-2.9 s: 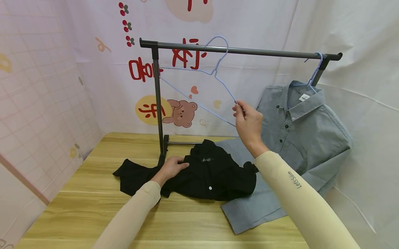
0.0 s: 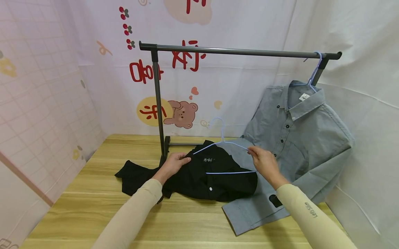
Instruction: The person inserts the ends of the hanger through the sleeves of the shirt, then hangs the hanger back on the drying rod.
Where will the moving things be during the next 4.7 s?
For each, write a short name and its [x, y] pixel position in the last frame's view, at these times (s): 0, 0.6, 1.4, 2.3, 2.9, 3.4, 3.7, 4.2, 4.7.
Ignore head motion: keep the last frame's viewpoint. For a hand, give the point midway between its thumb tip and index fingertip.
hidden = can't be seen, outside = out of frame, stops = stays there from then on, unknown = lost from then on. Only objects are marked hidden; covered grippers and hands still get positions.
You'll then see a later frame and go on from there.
light blue wire hanger: [223, 142] [208, 147] [200, 150] [205, 153] [203, 154] [206, 155] [212, 153] [217, 153] [221, 150]
left hand: [191, 161] [192, 160] [195, 158] [200, 157] [200, 158] [198, 161] [187, 163] [164, 167] [141, 160]
right hand: [250, 151] [236, 154] [227, 158] [203, 156] [210, 165] [213, 165] [217, 163] [220, 161] [224, 160]

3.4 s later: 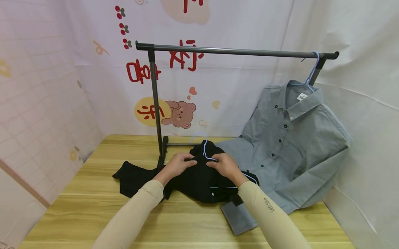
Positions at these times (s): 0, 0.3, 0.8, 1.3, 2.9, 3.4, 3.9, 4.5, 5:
light blue wire hanger: [204, 155] [210, 153] [215, 153] [219, 150] [229, 148] [230, 148] [233, 147] [228, 148] [221, 149]
black button-up shirt: [202, 180] [202, 178] [201, 176] [200, 173] [205, 170] [205, 170] [205, 168] [205, 170] [203, 171]
left hand: [196, 161] [185, 163] [162, 168] [139, 161] [87, 161] unknown
right hand: [211, 166] [215, 164] [218, 161] [222, 160] [233, 158] [233, 158] [234, 157] [229, 157] [223, 158]

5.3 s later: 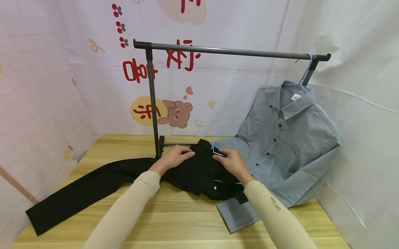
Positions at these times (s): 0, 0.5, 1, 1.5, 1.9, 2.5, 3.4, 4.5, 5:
light blue wire hanger: [213, 150] [214, 145] [214, 143] [207, 144] [200, 143] [197, 142] [194, 135] stops
black button-up shirt: [198, 172] [198, 170] [198, 169] [197, 170] [197, 170] [196, 169] [195, 165] stops
left hand: [194, 154] [185, 155] [178, 151] [194, 147] [193, 150] [190, 147] [189, 142] stops
right hand: [215, 158] [216, 149] [218, 146] [213, 147] [216, 149] [218, 148] [208, 168] [219, 165] [219, 157]

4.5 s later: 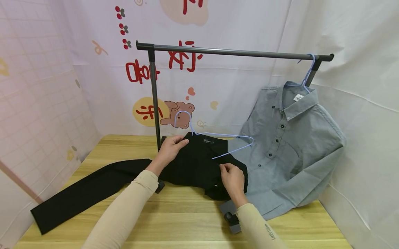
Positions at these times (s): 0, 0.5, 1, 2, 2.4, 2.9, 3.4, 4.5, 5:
light blue wire hanger: [194, 133] [194, 135] [196, 137] [186, 139] [182, 138] [189, 139] [188, 138] [211, 135] [211, 129]
left hand: [189, 141] [189, 142] [191, 146] [182, 146] [179, 149] [187, 146] [188, 144] [174, 147] [160, 140]
right hand: [221, 166] [221, 158] [219, 160] [243, 151] [243, 148] [229, 148] [231, 146] [229, 144] [230, 141]

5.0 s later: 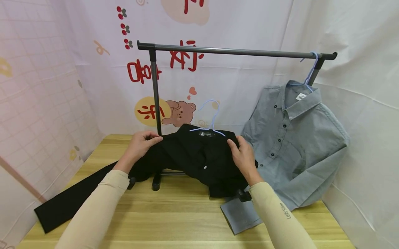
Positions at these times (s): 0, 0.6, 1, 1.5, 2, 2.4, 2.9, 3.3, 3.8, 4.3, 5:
light blue wire hanger: [212, 129] [202, 138] [197, 138] [185, 127] [173, 117] [165, 109] [162, 108] [175, 120] [177, 123] [179, 124] [192, 139]
black button-up shirt: [199, 158] [197, 165] [197, 165] [192, 155] [188, 147] [187, 144] [188, 141] [190, 151] [190, 153] [192, 153] [194, 165]
left hand: [161, 140] [176, 140] [176, 145] [164, 136] [154, 127] [146, 124] [145, 124] [155, 132] [157, 133] [161, 134] [171, 144]
right hand: [231, 141] [222, 146] [225, 152] [233, 150] [238, 157] [254, 162] [265, 156] [243, 135] [231, 142] [234, 141] [216, 156]

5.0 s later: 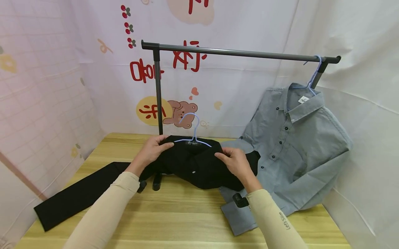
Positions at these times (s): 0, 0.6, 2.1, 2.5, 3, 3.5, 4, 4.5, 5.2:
light blue wire hanger: [194, 140] [200, 150] [231, 127] [238, 124] [251, 125] [258, 128] [261, 129] stops
black button-up shirt: [195, 165] [196, 174] [209, 155] [213, 152] [221, 151] [224, 151] stops
left hand: [172, 145] [174, 154] [130, 163] [113, 172] [105, 174] [108, 177] [111, 158] [153, 151] [189, 153]
right hand: [218, 157] [224, 171] [251, 149] [256, 146] [265, 151] [269, 155] [272, 159] stops

